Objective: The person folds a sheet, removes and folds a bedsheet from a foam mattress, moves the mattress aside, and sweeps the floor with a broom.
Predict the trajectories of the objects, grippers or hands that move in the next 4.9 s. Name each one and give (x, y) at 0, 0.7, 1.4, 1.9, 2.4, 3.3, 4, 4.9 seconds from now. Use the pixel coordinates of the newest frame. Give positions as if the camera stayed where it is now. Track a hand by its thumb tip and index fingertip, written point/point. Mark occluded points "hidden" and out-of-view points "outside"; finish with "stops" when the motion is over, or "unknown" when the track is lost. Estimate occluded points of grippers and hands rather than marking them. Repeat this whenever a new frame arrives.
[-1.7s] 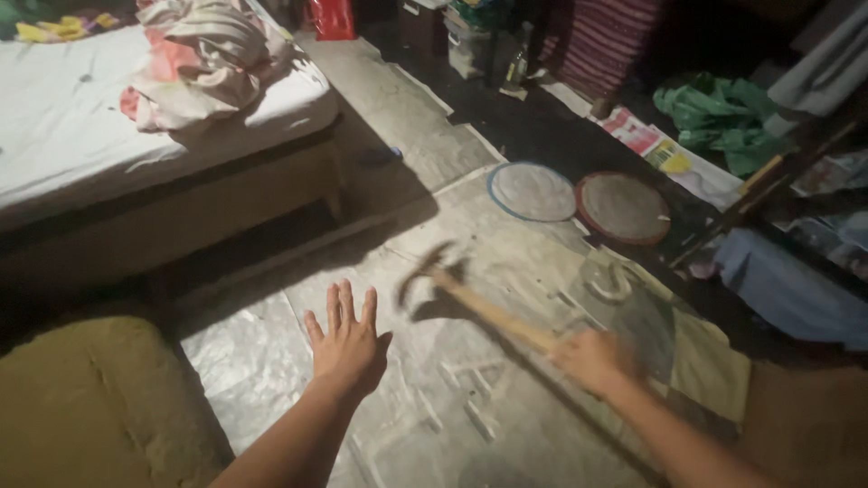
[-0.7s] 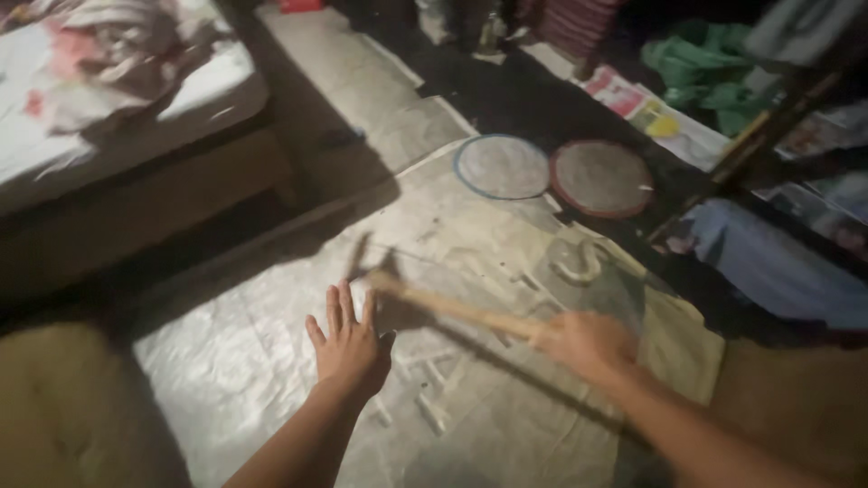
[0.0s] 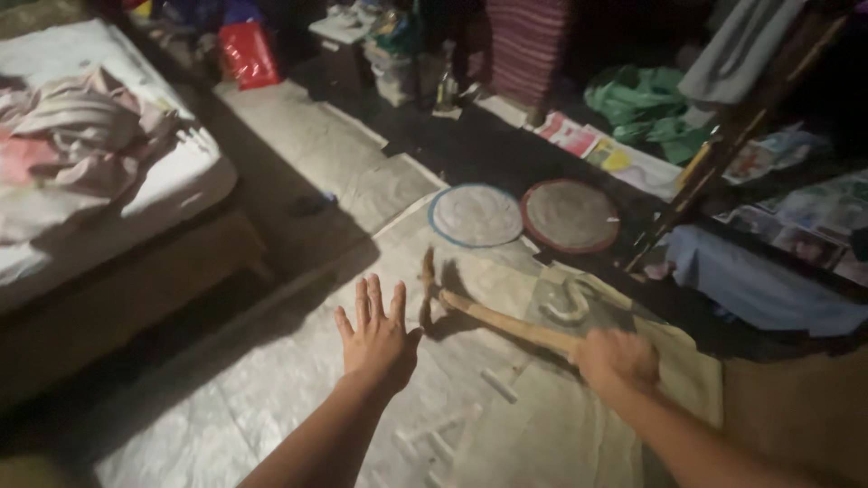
wooden-handled broom: (491, 317) (513, 341) (530, 315) (537, 423) outside outside (432, 321) (484, 256)
left hand: (420, 331)/(398, 283) (433, 304)/(435, 253) (475, 265)/(498, 213) (458, 334)/(496, 284) outside/(477, 460) (390, 360)/(431, 315) (369, 265)/(393, 226) (415, 233)/(421, 191)
right hand: (583, 348)/(595, 351) (540, 427)/(570, 445) (552, 384)/(593, 407) outside outside outside (412, 399)/(435, 412) (495, 302)/(514, 319)

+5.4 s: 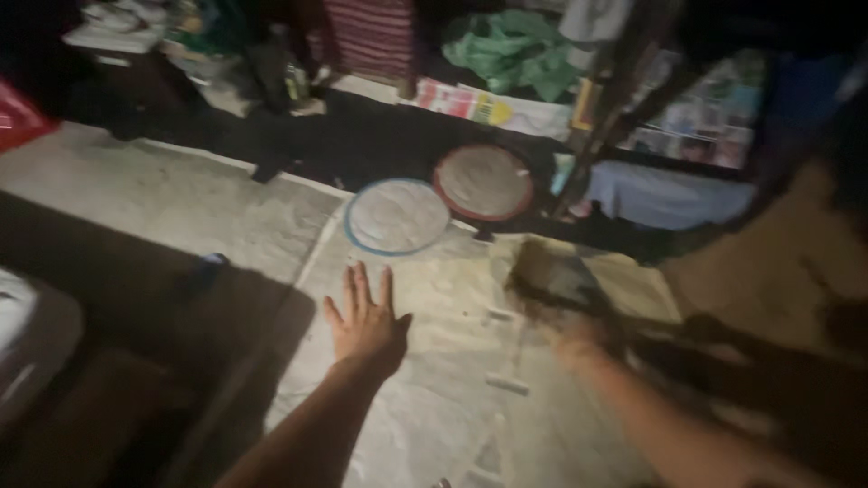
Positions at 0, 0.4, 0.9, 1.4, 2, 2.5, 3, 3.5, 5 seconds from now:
wooden-handled broom: (540, 305) (387, 253) (487, 225) (534, 224) (622, 181) (645, 195) (593, 146) (493, 173) (377, 264)
left hand: (413, 316)/(385, 266) (365, 268)/(341, 221) (407, 221)/(379, 181) (497, 188)/(474, 150) (564, 159)/(551, 119) (555, 161)/(543, 123) (519, 165)/(504, 127) (469, 184)/(443, 147) (344, 250)/(294, 247)
right hand: (542, 320)/(573, 324) (453, 294)/(463, 289) (506, 239)/(527, 237) (581, 245)/(580, 246) (665, 243)/(693, 275) (635, 218)/(631, 236) (611, 184)/(618, 207) (535, 197)/(537, 211) (408, 232)/(412, 219)

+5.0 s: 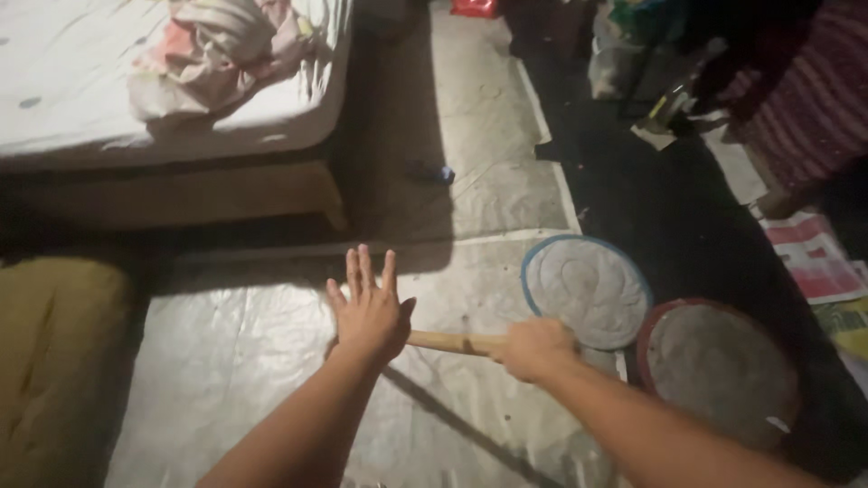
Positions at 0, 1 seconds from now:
wooden-handled broom: (437, 342) (467, 342)
left hand: (413, 302)/(387, 254) (372, 371)/(335, 319)
right hand: (492, 360)/(521, 354) (542, 360)/(572, 358)

